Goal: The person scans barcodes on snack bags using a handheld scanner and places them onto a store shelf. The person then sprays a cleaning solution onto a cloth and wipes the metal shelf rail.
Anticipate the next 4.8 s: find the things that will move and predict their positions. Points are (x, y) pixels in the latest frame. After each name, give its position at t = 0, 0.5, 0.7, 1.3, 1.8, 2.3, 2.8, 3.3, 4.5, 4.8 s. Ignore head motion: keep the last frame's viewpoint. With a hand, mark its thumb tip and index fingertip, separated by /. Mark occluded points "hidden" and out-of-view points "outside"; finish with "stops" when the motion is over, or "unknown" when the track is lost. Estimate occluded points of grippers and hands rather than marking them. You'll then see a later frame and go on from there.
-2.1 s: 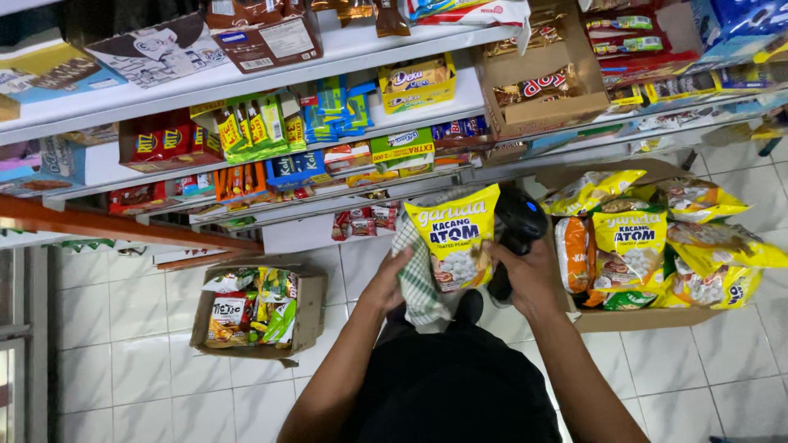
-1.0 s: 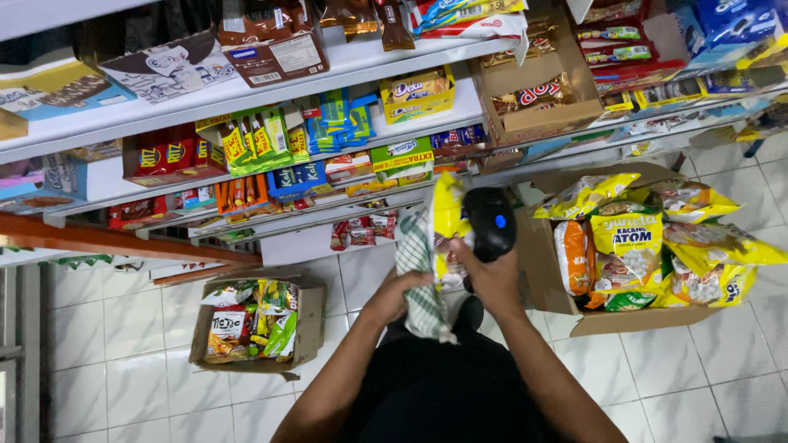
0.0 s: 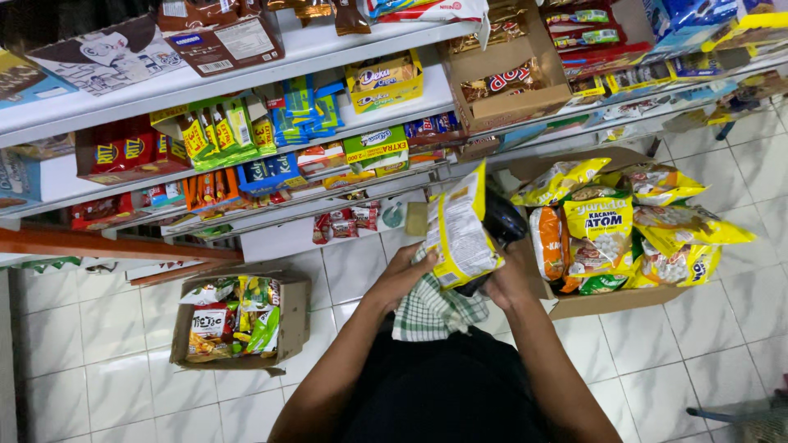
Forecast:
yellow Garuda Kacang Atom peanut bag: (462, 231) (430, 204) (440, 204) (456, 235) (440, 228) (434, 246) (409, 220) (436, 203) hidden hidden
black handheld barcode scanner: (502, 224) (502, 217) (509, 213) (523, 205) (495, 207) (467, 210) (457, 247) (485, 194) hidden hidden
green and white checked cloth: (433, 308) (438, 283) (431, 287) (423, 266) (392, 257) (389, 280) (378, 272) (360, 239) outside hidden
left hand: (436, 254)/(443, 245) (434, 230)/(428, 222) (441, 242)/(432, 230) (441, 222)/(437, 214) (411, 234)/(400, 199) (417, 235)/(412, 234) (392, 219)/(388, 220) (430, 251)/(433, 233) unknown
right hand: (484, 235)/(482, 218) (456, 239)/(470, 224) (470, 227)/(484, 217) (499, 227)/(499, 207) (468, 229)/(489, 206) (452, 231)/(465, 207) (463, 270)/(462, 249) (469, 204)/(470, 192) outside unknown

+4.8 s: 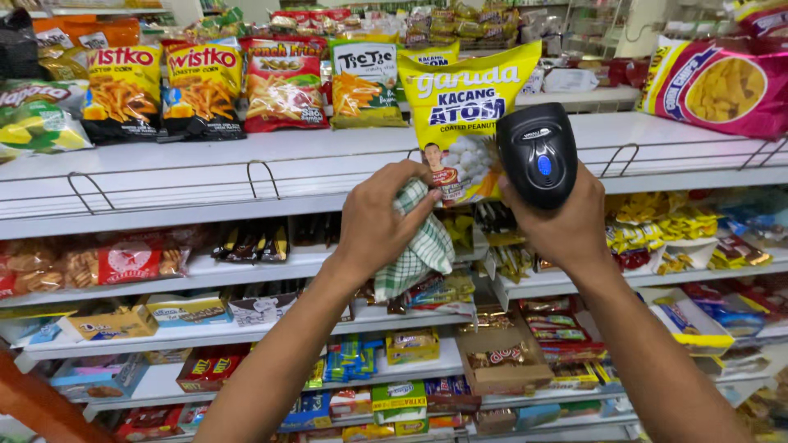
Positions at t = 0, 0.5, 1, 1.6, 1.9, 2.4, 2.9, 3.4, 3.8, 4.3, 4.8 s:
yellow Garuda Kacang Atom peanut bag: (465, 121) (441, 64) (435, 77) (429, 75) (431, 79) (431, 75) (443, 82) (443, 82) hidden hidden hidden
black handheld barcode scanner: (538, 154) (492, 63) (459, 83) (454, 116) (454, 117) (442, 124) (471, 110) (610, 217) (677, 442) outside outside
green and white checked cloth: (415, 246) (382, 174) (387, 168) (383, 176) (390, 177) (392, 183) (390, 175) (514, 275) (603, 438) outside outside
left hand: (438, 194)/(426, 178) (419, 105)/(418, 93) (417, 112)/(419, 101) (400, 137)/(411, 132) (402, 142)/(414, 134) (406, 148)/(415, 139) (425, 110)/(432, 96) (552, 242)/(569, 216) (623, 410)/(627, 385) outside outside
right hand: (501, 180)/(525, 161) (499, 106)/(500, 86) (470, 112)/(479, 101) (471, 135)/(476, 125) (465, 139)/(467, 126) (449, 146)/(453, 143) (481, 142)/(476, 123) (602, 250)/(600, 211) outside/(652, 442) outside outside

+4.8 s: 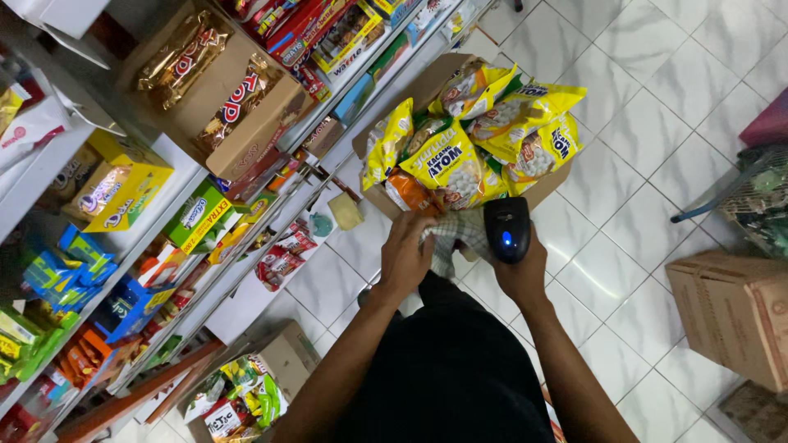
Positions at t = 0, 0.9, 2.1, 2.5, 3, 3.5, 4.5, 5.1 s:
yellow Garuda Kacang Atom peanut bag: (448, 166) (456, 159) (383, 238) (331, 228) (319, 232) (395, 221) (461, 166) (469, 152)
black handheld barcode scanner: (506, 229) (490, 219) (440, 187) (426, 220) (439, 224) (490, 191) (491, 132) (516, 102)
green and white checked cloth: (456, 234) (468, 231) (393, 220) (364, 250) (373, 262) (460, 190) (490, 206) (490, 206)
left hand: (431, 241)/(435, 224) (463, 184)/(432, 177) (394, 264)/(376, 223) (321, 271)/(310, 242) (292, 262)/(289, 243) (364, 239)/(367, 226) (448, 201)/(431, 185) (337, 257)/(368, 239)
right hand: (490, 243)/(507, 220) (468, 234)/(481, 214) (383, 226)/(400, 192) (371, 269)/(381, 231) (382, 278)/(387, 257) (455, 226)/(466, 213) (478, 177)/(499, 150) (358, 261)/(354, 233)

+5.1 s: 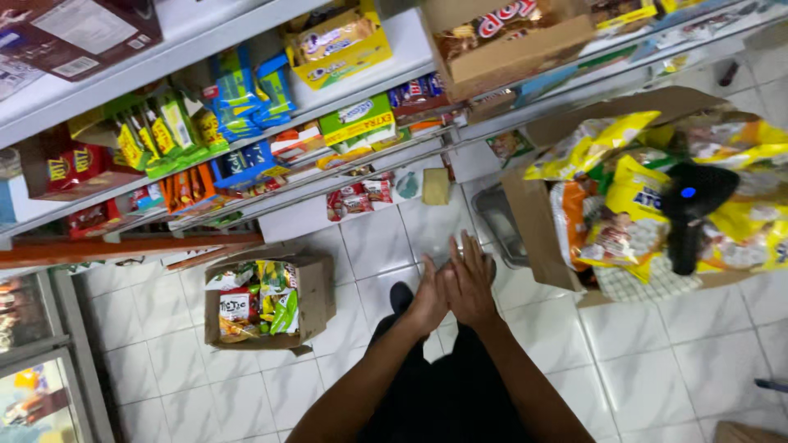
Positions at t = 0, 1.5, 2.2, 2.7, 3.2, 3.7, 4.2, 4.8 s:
teal spray bottle: (408, 185) (383, 234) (268, 414) outside outside outside outside outside
pale yellow cleaning cloth: (435, 186) (424, 199) (366, 289) outside hidden hidden hidden hidden
left hand: (422, 256)/(458, 254) (376, 209)/(378, 216) (260, 368)/(309, 311) outside unknown
right hand: (447, 274)/(459, 242) (434, 203)/(435, 206) (372, 308)/(359, 271) outside unknown

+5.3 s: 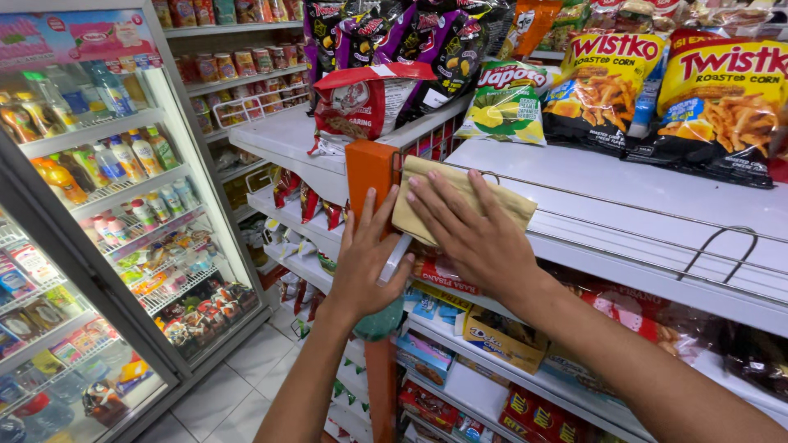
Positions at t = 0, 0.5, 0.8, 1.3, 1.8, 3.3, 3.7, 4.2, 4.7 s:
teal spray bottle: (380, 310) (402, 327) (404, 322) (435, 325) (457, 331) outside outside outside outside
pale yellow cleaning cloth: (461, 206) (573, 223) (475, 202) (601, 236) (671, 254) outside outside outside hidden
left hand: (409, 257)/(406, 246) (432, 280)/(434, 261) (437, 271)/(438, 245) (462, 284)/(458, 262) (481, 287)/(477, 264) outside outside outside outside
right hand: (446, 237)/(413, 189) (553, 251)/(528, 198) (462, 233)/(439, 179) (569, 268)/(565, 211) (630, 275)/(644, 224) outside outside outside unknown

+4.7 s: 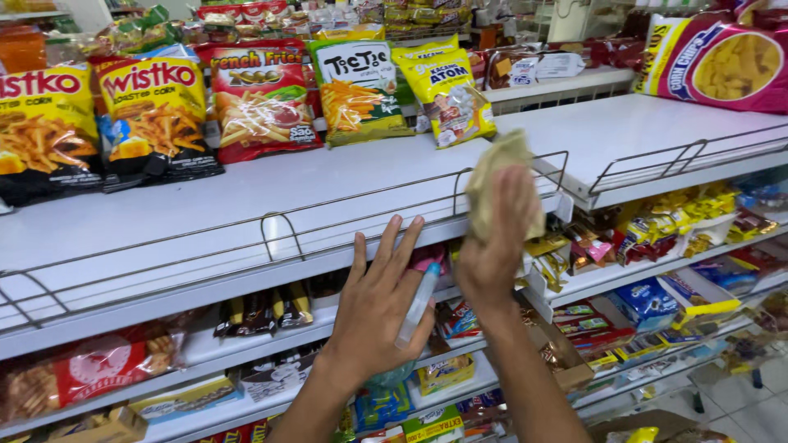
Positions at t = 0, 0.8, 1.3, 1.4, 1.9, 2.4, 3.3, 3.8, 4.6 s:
teal spray bottle: (396, 359) (411, 350) (328, 385) (286, 402) outside outside outside outside outside
pale yellow cleaning cloth: (504, 188) (525, 192) (394, 218) (349, 226) (25, 289) outside outside outside (202, 308)
left hand: (426, 306)/(421, 275) (435, 304)/(430, 282) (345, 333)/(340, 313) (302, 348)/(298, 325) (4, 430)/outside outside outside outside (116, 413)/(121, 384)
right hand: (481, 228)/(505, 172) (524, 230)/(524, 170) (392, 268)/(382, 202) (351, 277)/(334, 211) (51, 343)/outside outside outside outside (230, 343)/(138, 323)

